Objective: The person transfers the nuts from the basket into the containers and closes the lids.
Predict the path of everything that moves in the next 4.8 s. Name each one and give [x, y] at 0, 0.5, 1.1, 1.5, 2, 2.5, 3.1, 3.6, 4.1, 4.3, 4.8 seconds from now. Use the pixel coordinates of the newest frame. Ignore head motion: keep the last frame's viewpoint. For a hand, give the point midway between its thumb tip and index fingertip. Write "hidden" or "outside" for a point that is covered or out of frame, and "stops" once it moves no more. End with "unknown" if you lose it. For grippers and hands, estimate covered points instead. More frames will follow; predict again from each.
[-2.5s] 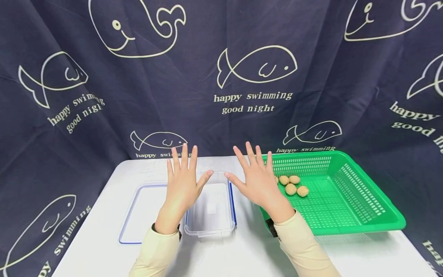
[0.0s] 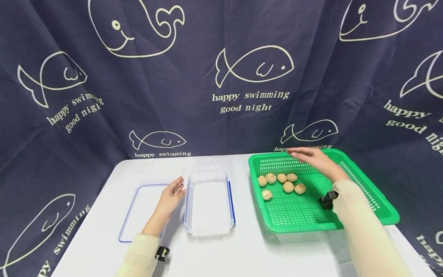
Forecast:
tan walnut: [292, 178] [292, 178] [292, 178] [292, 178] [292, 178] [291, 175] [286, 168] [277, 163] [263, 156] [258, 155] [235, 158]
left hand: [188, 184] [191, 191] stops
right hand: [295, 152] [297, 163] [298, 173] [297, 177] [296, 178] [296, 174] [291, 167] [283, 163] [270, 156] [264, 155] [240, 159]

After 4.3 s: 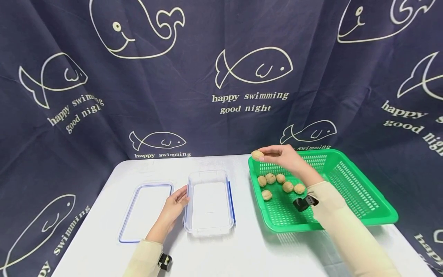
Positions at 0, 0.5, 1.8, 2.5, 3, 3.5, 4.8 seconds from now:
tan walnut: [258, 155] [234, 158] [201, 192] [199, 208] [198, 214] stops
right hand: [263, 155] [240, 159] [206, 194] [203, 209] [204, 212] [201, 203] [221, 158]

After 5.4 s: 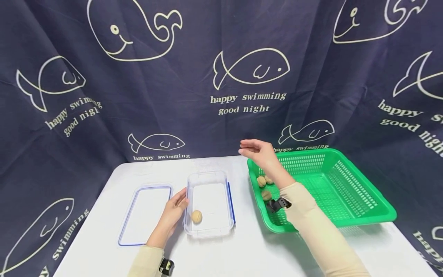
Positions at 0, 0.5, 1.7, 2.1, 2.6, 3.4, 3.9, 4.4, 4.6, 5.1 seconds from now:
tan walnut: [299, 188] [299, 188] [299, 188] [299, 188] [299, 188] [298, 187] [298, 184] [295, 178] [292, 176] [284, 168]
right hand: [244, 147] [266, 145] [295, 164] [301, 176] [304, 185] [303, 186] [303, 182] [300, 177] [298, 174] [290, 165]

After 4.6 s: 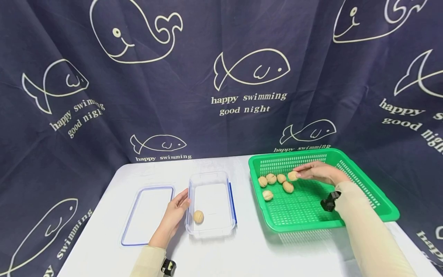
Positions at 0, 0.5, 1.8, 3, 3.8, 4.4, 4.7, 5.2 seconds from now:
tan walnut: [293, 175] [285, 167] [248, 158] [206, 176] [203, 193] [201, 201] stops
right hand: [299, 174] [291, 165] [255, 156] [213, 176] [208, 194] [206, 200] [206, 202] [209, 197]

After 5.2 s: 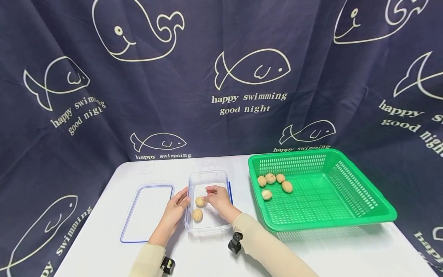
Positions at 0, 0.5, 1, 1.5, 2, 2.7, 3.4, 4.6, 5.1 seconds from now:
right hand: [208, 196] [202, 189] [202, 177] [215, 160] [239, 149] [270, 149] [283, 159] [292, 185] [291, 187]

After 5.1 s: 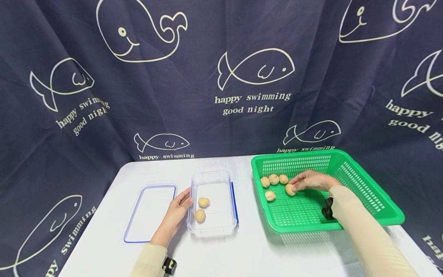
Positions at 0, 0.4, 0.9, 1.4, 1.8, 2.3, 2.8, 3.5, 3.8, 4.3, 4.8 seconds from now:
tan walnut: [291, 189] [291, 188] [292, 180] [286, 173] [280, 169] [265, 162] [246, 162] [217, 177] [209, 186] [207, 197] [207, 202]
right hand: [295, 188] [295, 186] [297, 178] [292, 171] [286, 166] [272, 160] [252, 160] [223, 175] [216, 185] [213, 196] [212, 203]

